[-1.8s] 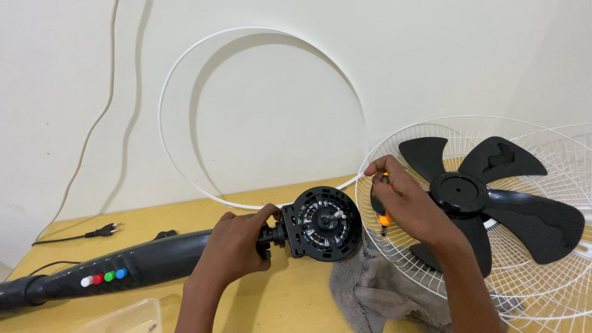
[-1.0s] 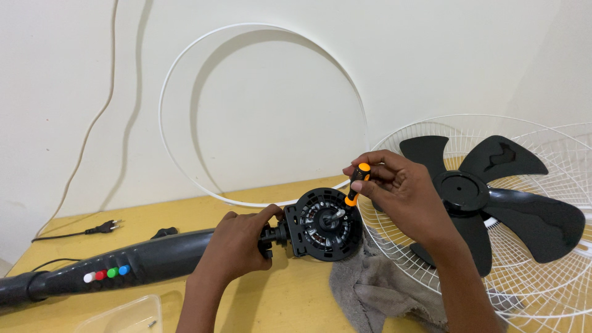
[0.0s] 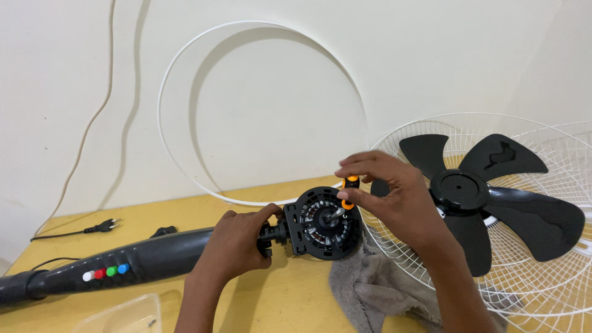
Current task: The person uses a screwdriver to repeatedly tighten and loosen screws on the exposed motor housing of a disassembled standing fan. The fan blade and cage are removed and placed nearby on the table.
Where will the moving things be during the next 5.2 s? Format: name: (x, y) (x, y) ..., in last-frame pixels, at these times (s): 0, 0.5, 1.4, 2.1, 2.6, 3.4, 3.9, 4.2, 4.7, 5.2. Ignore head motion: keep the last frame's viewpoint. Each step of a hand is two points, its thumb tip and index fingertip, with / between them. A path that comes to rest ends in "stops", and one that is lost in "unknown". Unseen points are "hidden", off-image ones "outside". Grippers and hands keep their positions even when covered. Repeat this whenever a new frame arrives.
right hand: (339, 195)/(334, 171) (346, 183)/(342, 165) (341, 196)/(358, 174) (345, 186)/(334, 157) (338, 189)/(360, 182) (354, 193)/(339, 162) (335, 188)/(349, 177) (351, 195)/(337, 165) (341, 188)/(370, 186) (345, 190)/(338, 162)

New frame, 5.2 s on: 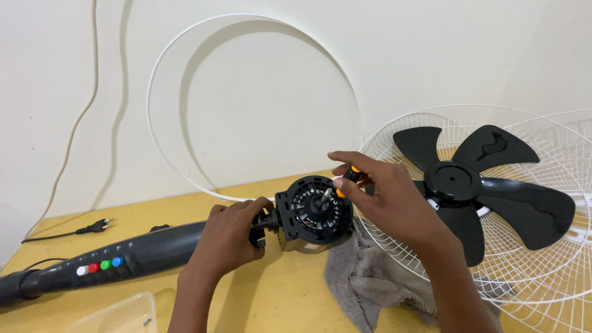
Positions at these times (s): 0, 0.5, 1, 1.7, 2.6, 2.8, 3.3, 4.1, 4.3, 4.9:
orange and black screwdriver: (346, 183) (335, 181) (363, 172) (351, 177) (336, 180) (337, 177) (345, 175) (303, 195) (314, 183) (331, 160)
right hand: (339, 184)/(331, 156) (326, 183)/(330, 172) (353, 168)/(360, 154) (342, 175)/(354, 167) (333, 181)/(321, 153) (337, 174)/(323, 152) (340, 175)/(343, 153) (324, 210)/(324, 193) (338, 198)/(339, 192) (355, 164)/(347, 154)

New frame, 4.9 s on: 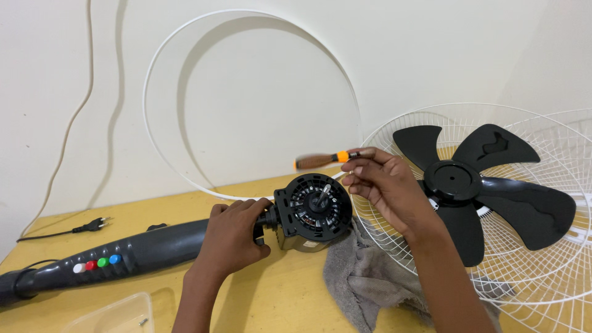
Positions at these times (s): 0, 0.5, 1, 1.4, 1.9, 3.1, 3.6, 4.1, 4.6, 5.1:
orange and black screwdriver: (331, 159) (274, 316) outside (359, 169) (347, 166) (355, 157) (358, 166) (355, 168) (365, 164) (342, 179)
left hand: (262, 250)/(269, 203) (263, 250)/(268, 204) (265, 241)/(266, 204) (264, 241)/(266, 204) (264, 243)/(266, 208) (263, 242)/(265, 206) (264, 242)/(263, 212) (266, 236)/(265, 211) (265, 236)/(264, 215) (268, 232)/(266, 208)
right hand: (355, 164)/(347, 154) (327, 220)/(330, 214) outside/(282, 323) (355, 175)/(353, 145) (342, 167)/(350, 148) (366, 153)/(367, 126) (333, 197)/(342, 196) (332, 205)/(342, 203) (343, 203)/(350, 202) (325, 217)/(333, 212)

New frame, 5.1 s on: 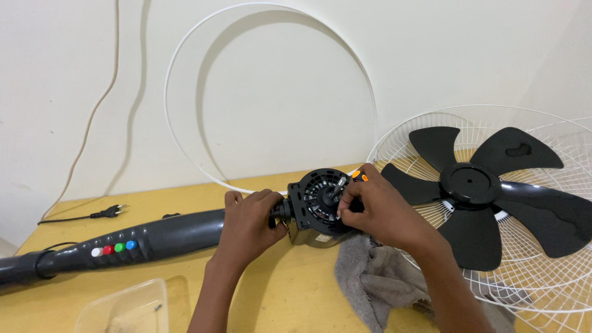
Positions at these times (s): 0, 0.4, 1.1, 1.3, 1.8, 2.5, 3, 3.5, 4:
orange and black screwdriver: (360, 177) (360, 176) (370, 170) (387, 173) (378, 184) (377, 187) (356, 190) stops
right hand: (340, 214)/(348, 210) (338, 212)/(346, 209) (343, 196)/(356, 199) (357, 191)/(367, 197) (351, 212)/(373, 215) (372, 188)/(372, 167) (358, 194)/(353, 178) (357, 197)/(350, 181) (358, 193)/(353, 177)

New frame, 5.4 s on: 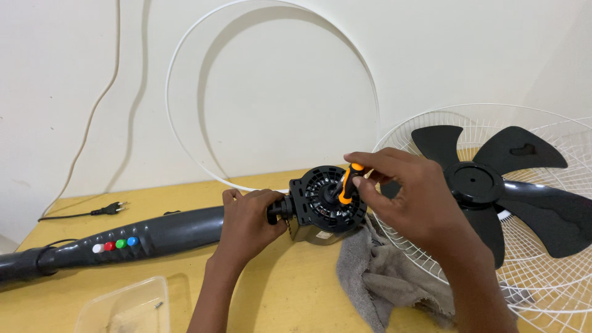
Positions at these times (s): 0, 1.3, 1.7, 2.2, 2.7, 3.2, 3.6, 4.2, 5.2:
orange and black screwdriver: (350, 185) (361, 186) (357, 183) (352, 188) (350, 182) (352, 188) (353, 185) (355, 183) (380, 159)
left hand: (283, 221)/(283, 201) (281, 222)/(283, 194) (280, 222)/(281, 187) stops
right hand: (354, 184)/(349, 159) (355, 191)/(372, 178) (344, 185)/(369, 169) (349, 187)/(361, 168) (354, 180)/(351, 152) (339, 190)/(347, 166) (345, 187)/(364, 176) (359, 183)/(359, 158) (401, 150)/(401, 130)

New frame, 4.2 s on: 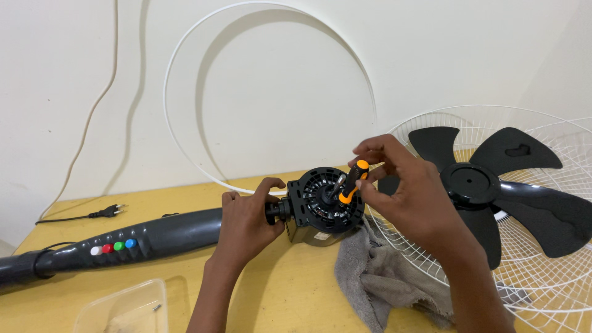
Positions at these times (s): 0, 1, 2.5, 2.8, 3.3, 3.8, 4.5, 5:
orange and black screwdriver: (352, 183) (377, 160) (371, 186) (364, 188) (361, 189) (375, 292) (378, 297) (387, 218)
left hand: (279, 222)/(279, 188) (280, 222)/(279, 188) (281, 221)/(283, 196) (280, 222)/(282, 196) (280, 223)/(282, 197) (280, 222)/(282, 196) (278, 221)/(280, 195) (276, 232)/(276, 206)
right hand: (356, 184)/(356, 159) (398, 151)/(397, 131) (370, 192)/(371, 172) (360, 196)/(363, 180) (354, 197)/(365, 172) (351, 206)/(370, 199) (375, 301)/(371, 277) (371, 221)/(356, 212)

